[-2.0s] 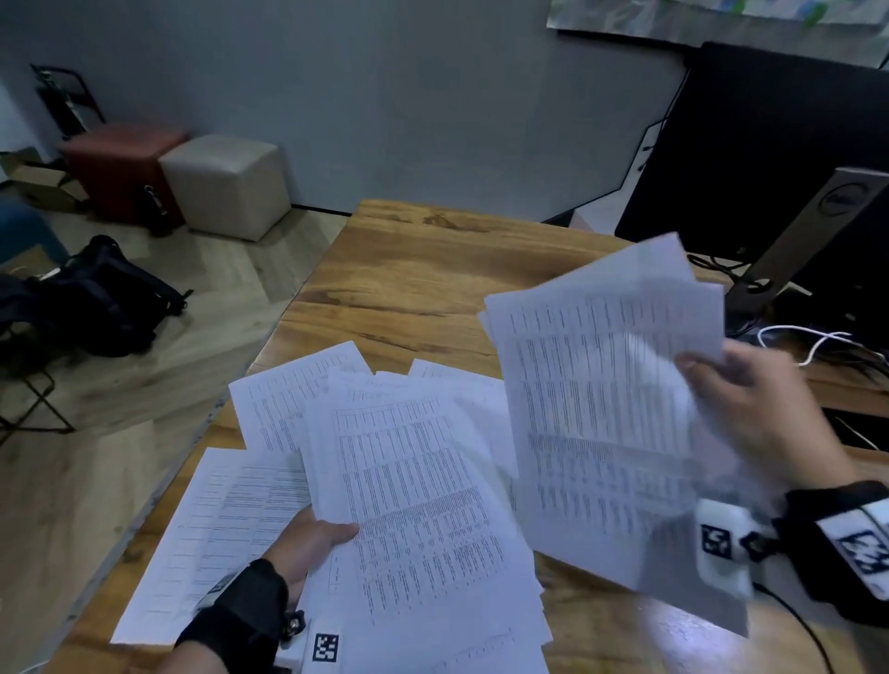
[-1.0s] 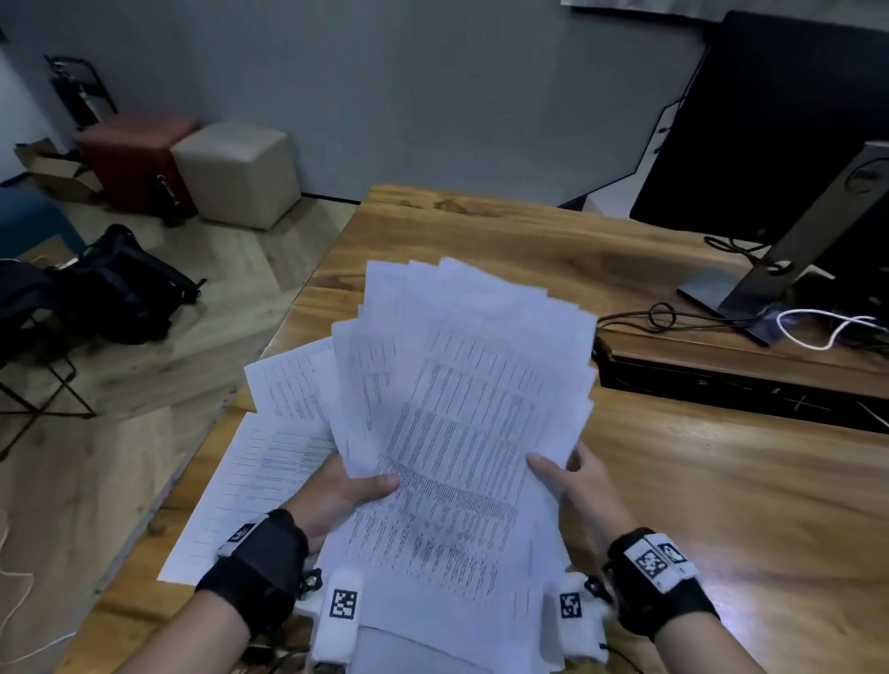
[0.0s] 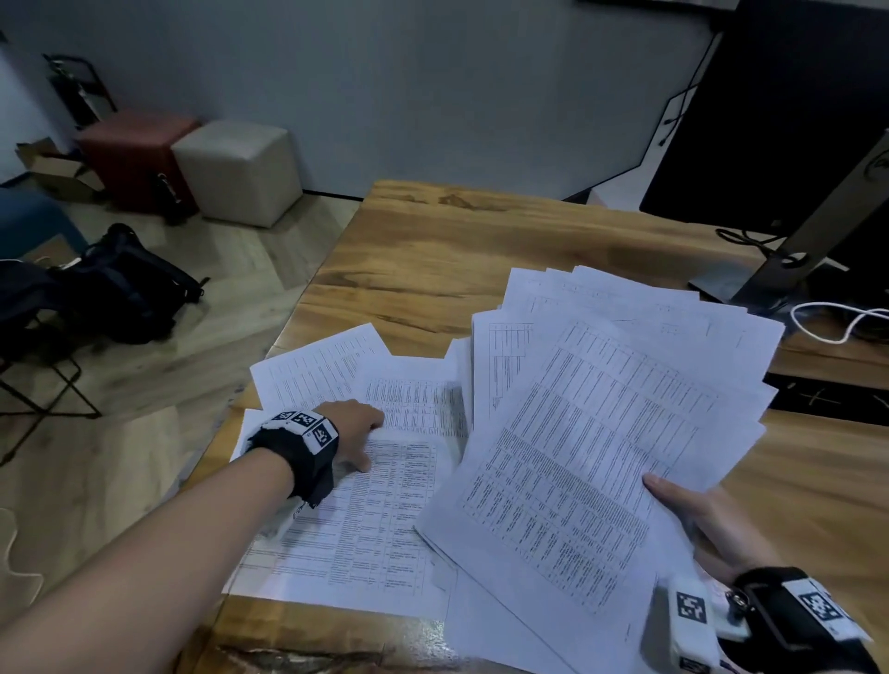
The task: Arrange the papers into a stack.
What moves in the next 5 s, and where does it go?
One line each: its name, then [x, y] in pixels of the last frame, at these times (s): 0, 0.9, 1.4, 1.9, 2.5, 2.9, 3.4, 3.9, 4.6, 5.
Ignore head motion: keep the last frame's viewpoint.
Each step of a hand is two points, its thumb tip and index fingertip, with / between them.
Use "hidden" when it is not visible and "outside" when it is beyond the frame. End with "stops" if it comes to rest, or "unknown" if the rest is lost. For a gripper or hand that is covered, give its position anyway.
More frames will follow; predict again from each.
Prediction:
stack of printed papers: [590, 459] [619, 455] [621, 464] [640, 481] [652, 485] [642, 485] [618, 487] [678, 494] [678, 512] [631, 509]
printed sheet with table: [389, 479] [403, 464] [388, 462] [374, 460] [363, 433] [373, 430] [341, 420] [483, 404] [483, 494] [345, 415]
left hand: [372, 467]/[367, 440] [364, 445]/[350, 435] unknown
right hand: [646, 482]/[628, 457] [670, 481]/[645, 457] [677, 489]/[652, 467] [697, 509]/[677, 487] [706, 516]/[686, 492] [697, 515]/[678, 486] [675, 505]/[655, 475] [722, 516]/[702, 492] [723, 532]/[704, 503] [680, 513]/[666, 484]

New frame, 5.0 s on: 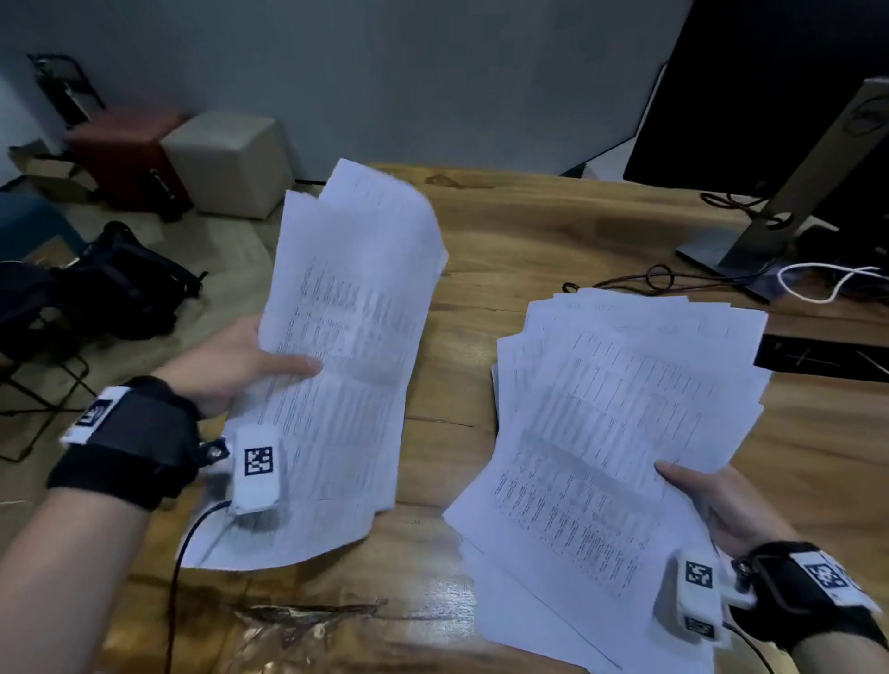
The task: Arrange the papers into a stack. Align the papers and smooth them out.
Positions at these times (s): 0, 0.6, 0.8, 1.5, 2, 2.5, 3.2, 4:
stack of printed papers: [611, 466] [496, 481] [495, 475] [484, 329] [474, 280] [469, 288] [485, 317] [475, 308]
left hand: [334, 375]/[334, 336] [429, 454]/[425, 429] [446, 453]/[428, 413] [410, 345]/[404, 315] [395, 332]/[374, 300] [370, 294]/[305, 241] [404, 370]/[404, 323] [399, 354]/[385, 324]
right hand: [657, 466]/[644, 440] [566, 429]/[548, 436] [529, 453]/[531, 444] [537, 375]/[533, 357] [529, 354]/[537, 320] [542, 343]/[549, 318] [558, 341]/[563, 318] [530, 369]/[540, 338]

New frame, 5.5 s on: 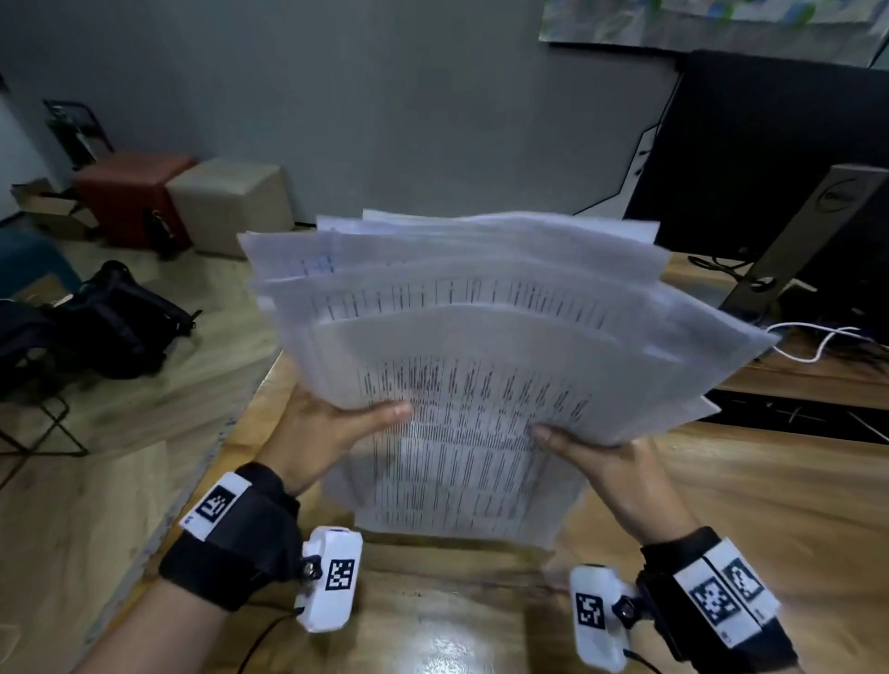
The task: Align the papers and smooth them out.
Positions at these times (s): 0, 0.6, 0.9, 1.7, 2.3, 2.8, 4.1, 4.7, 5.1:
stack of printed papers: [472, 375] [458, 372] [463, 400] [464, 404] [458, 439] [466, 439] [438, 550] [444, 552] [481, 426]
left hand: [405, 413]/[396, 369] [391, 412]/[384, 383] [408, 439]/[405, 407] [413, 403]/[399, 355] [407, 447]/[392, 390] [411, 415]/[384, 354] [349, 533]/[355, 519] [365, 541]/[369, 524] [362, 450]/[360, 412]
right hand: [541, 436]/[546, 397] [531, 460]/[536, 402] [525, 454]/[516, 442] [546, 411]/[557, 363] [523, 457]/[532, 410] [538, 444]/[550, 384] [548, 517]/[538, 524] [537, 549]/[528, 542] [582, 478]/[591, 440]

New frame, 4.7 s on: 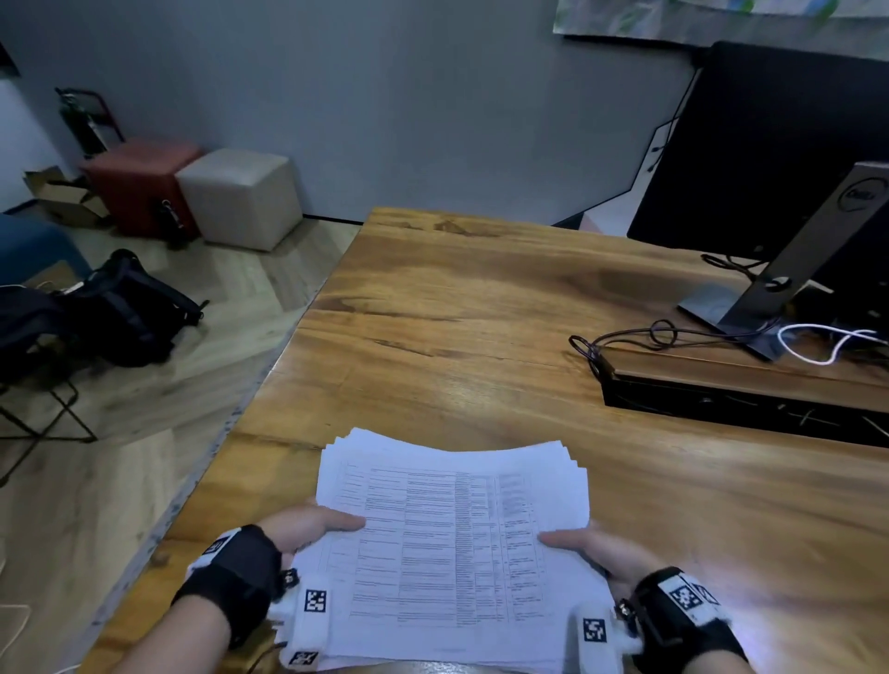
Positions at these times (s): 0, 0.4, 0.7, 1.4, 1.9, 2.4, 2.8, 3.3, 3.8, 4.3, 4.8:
stack of printed papers: [449, 546] [490, 421] [480, 448] [481, 472] [477, 449] [491, 474] [505, 393] [503, 443] [511, 449] [494, 423] [495, 441]
left hand: [370, 533]/[374, 516] [370, 442]/[368, 403] [385, 448]/[379, 403] [377, 480]/[370, 430] [401, 465]/[377, 428] [383, 477]/[376, 447] [390, 394]/[372, 367] [428, 469]/[428, 473] [450, 448]/[451, 417] [429, 410]/[431, 370] [421, 318]/[417, 345]
right hand: [542, 545]/[533, 539] [591, 475]/[601, 438] [579, 476]/[586, 450] [573, 503]/[583, 479] [560, 508]/[574, 480] [582, 521]/[597, 491] [607, 465]/[627, 440] [566, 495]/[565, 478] [591, 490]/[561, 457] [573, 423]/[581, 367] [594, 386]/[579, 363]

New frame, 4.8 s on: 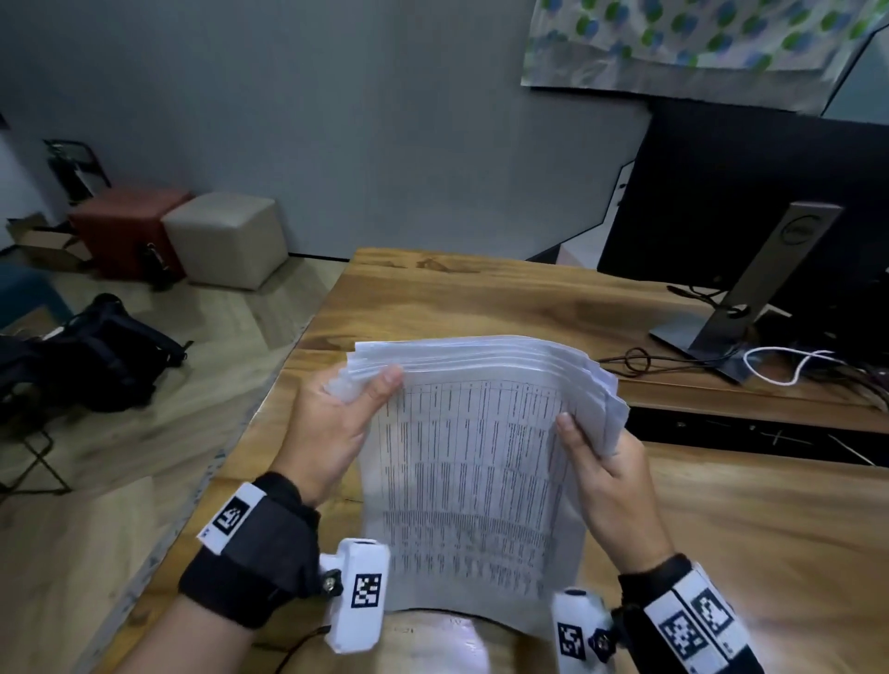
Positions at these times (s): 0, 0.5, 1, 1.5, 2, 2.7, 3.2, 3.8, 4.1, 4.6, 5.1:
stack of printed papers: [472, 477] [481, 467] [480, 475] [478, 495] [474, 457] [488, 415] [498, 386] [493, 390] [477, 464] [480, 447] [461, 512]
left hand: [398, 364]/[397, 386] [432, 467]/[416, 408] [427, 442]/[413, 394] [425, 510]/[414, 443] [423, 450]/[413, 412] [430, 385]/[427, 365] [432, 397]/[414, 358] [427, 380]/[403, 333] [439, 492]/[420, 452] [438, 506]/[428, 484] [411, 533]/[410, 521]
right hand: [562, 420]/[547, 398] [523, 486]/[535, 442] [539, 474]/[553, 434] [526, 520]/[529, 468] [518, 472]/[528, 443] [549, 426]/[572, 386] [543, 443]/[561, 413] [550, 414]/[570, 390] [517, 496]/[523, 468] [514, 521]/[512, 506] [515, 559]/[507, 554]

